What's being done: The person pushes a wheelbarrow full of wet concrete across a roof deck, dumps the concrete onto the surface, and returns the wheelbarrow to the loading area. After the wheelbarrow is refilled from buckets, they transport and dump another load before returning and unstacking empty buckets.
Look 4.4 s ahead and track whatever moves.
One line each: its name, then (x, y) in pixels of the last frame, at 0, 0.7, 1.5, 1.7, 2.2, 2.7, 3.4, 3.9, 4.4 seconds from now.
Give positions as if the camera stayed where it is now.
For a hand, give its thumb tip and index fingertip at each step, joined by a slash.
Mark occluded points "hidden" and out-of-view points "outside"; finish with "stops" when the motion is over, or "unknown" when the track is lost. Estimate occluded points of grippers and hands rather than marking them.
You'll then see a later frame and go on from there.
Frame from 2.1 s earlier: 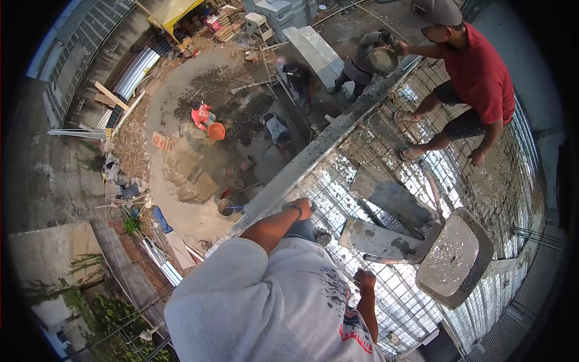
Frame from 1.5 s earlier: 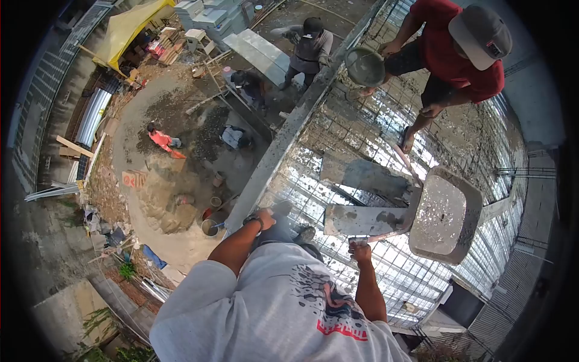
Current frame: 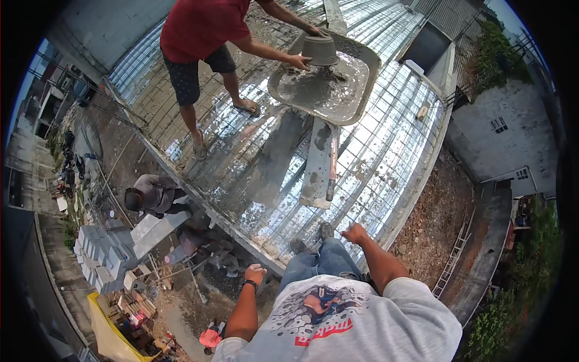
wheelbarrow with pink handles: (324, 81) (324, 81) (324, 81) (324, 81) (318, 80) (322, 77) (322, 68) (331, 58) (341, 40)
left hand: (266, 270)/(261, 266) (267, 242)/(261, 240) (283, 167)/(276, 170) (265, 156)/(257, 157) (246, 133)/(238, 136) (246, 143)/(234, 143) (244, 134)/(233, 135) (252, 122)/(240, 125) (285, 85)/(272, 90)
right hand: (341, 234)/(350, 233) (331, 206)/(339, 212) (326, 188)/(330, 195) (325, 183)/(331, 189) (324, 181)/(327, 186) (327, 175)/(330, 180) (333, 170)/(337, 173) (347, 158)/(347, 162) (373, 125)/(373, 132)

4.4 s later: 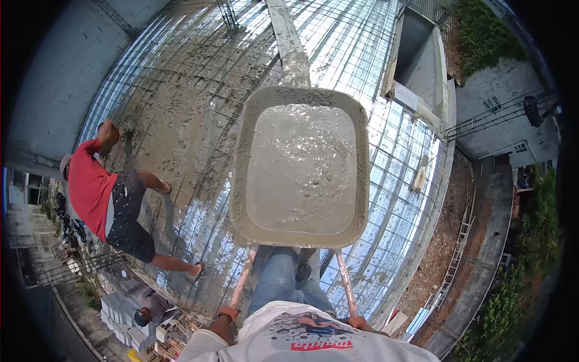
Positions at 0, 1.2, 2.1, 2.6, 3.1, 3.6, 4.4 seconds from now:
wheelbarrow with pink handles: (300, 169) (296, 26) outside outside outside outside outside
left hand: (241, 312)/(230, 312) (267, 85)/(257, 93) (269, 9)/(263, 16) outside outside outside outside
right hand: (345, 323)/(346, 323) (369, 92)/(368, 95) outside outside outside outside outside

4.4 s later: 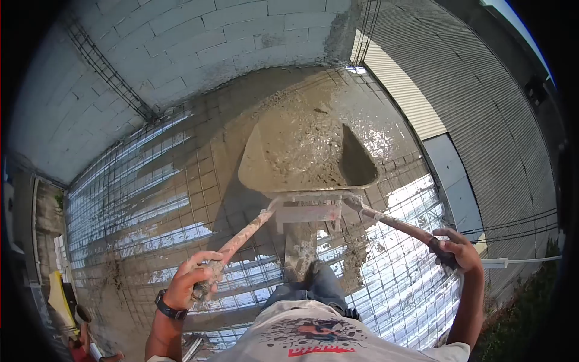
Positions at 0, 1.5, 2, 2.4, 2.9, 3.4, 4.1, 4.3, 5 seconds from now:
wheelbarrow with pink handles: (306, 165) (332, 27) (322, 41) (315, 65) (291, 199) (299, 257) (354, 297) (390, 320) (402, 329)
left hand: (206, 271)/(216, 258) outside outside/(234, 4) (176, 52)/(179, 61) (181, 297)/(168, 241) (235, 338)/(225, 323) outside (443, 358)/(439, 354) (460, 346)/(458, 339)
right hand: (443, 243)/(438, 234) outside outside (426, 9)/(421, 18) (488, 222)/(464, 207) (398, 316)/(394, 300) outside outside outside

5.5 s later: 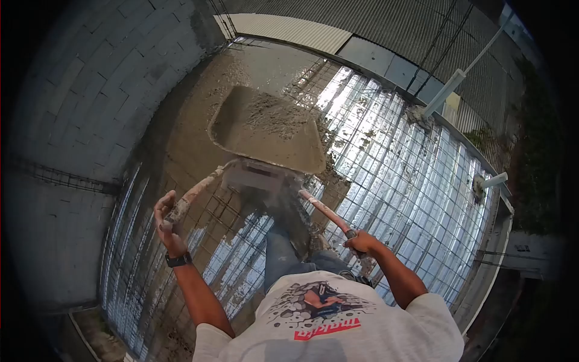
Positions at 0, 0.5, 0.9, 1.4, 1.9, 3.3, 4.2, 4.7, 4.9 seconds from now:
wheelbarrow with pink handles: (267, 138) (250, 158) (258, 212) (291, 280) (326, 325) outside outside outside outside
left hand: (171, 221)/(173, 202) (208, 287)/(210, 275) (262, 357)/(259, 344) outside outside outside outside outside unknown
right hand: (345, 248)/(351, 250) (358, 240)/(363, 239) (383, 288)/(387, 286) (411, 340)/(414, 339) outside outside outside outside outside

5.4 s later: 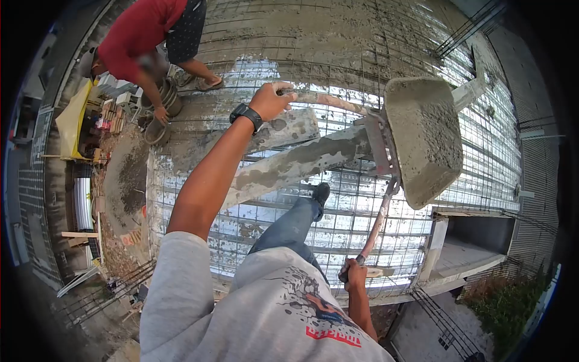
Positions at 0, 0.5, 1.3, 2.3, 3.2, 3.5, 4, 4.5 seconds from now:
wheelbarrow with pink handles: (420, 140) (379, 157) (256, 188) (203, 175) (193, 161) stops
left hand: (295, 96)/(292, 90) (208, 120)/(211, 111) (105, 148)/(110, 139) (102, 163)/(105, 158) (120, 160)/(120, 151) (115, 181)/(113, 168) (107, 218)/(108, 214) (112, 212)/(116, 208)
right hand: (349, 259)/(348, 263) (279, 279)/(279, 281) (161, 268)/(159, 271) (146, 242)/(149, 244) (142, 234)/(144, 237) (140, 233)/(142, 240) (136, 232)/(143, 238) (132, 224)/(138, 225)

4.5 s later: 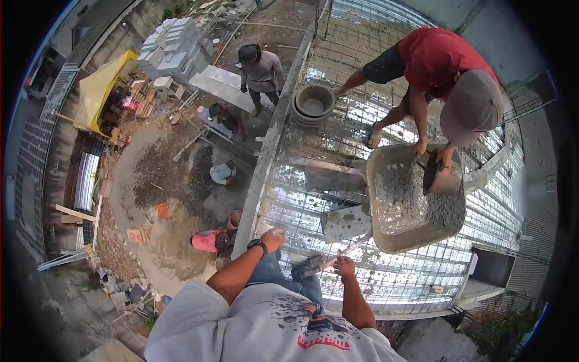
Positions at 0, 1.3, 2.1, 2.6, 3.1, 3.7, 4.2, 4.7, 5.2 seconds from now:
left hand: (285, 238)/(280, 232) (250, 254)/(248, 253) (244, 259)/(242, 256) (249, 255)/(247, 253) (248, 252)/(245, 250) (241, 256)/(239, 254) (241, 255)/(241, 252) (243, 253)/(241, 250) (260, 224)/(260, 229)
right hand: (338, 255)/(339, 256) (335, 260)/(336, 261) (322, 247)/(324, 248) (327, 249)/(327, 249) (329, 251)/(328, 252) (323, 243)/(324, 245) (324, 242)/(326, 245) (322, 245)/(323, 246) (306, 227)/(311, 225)

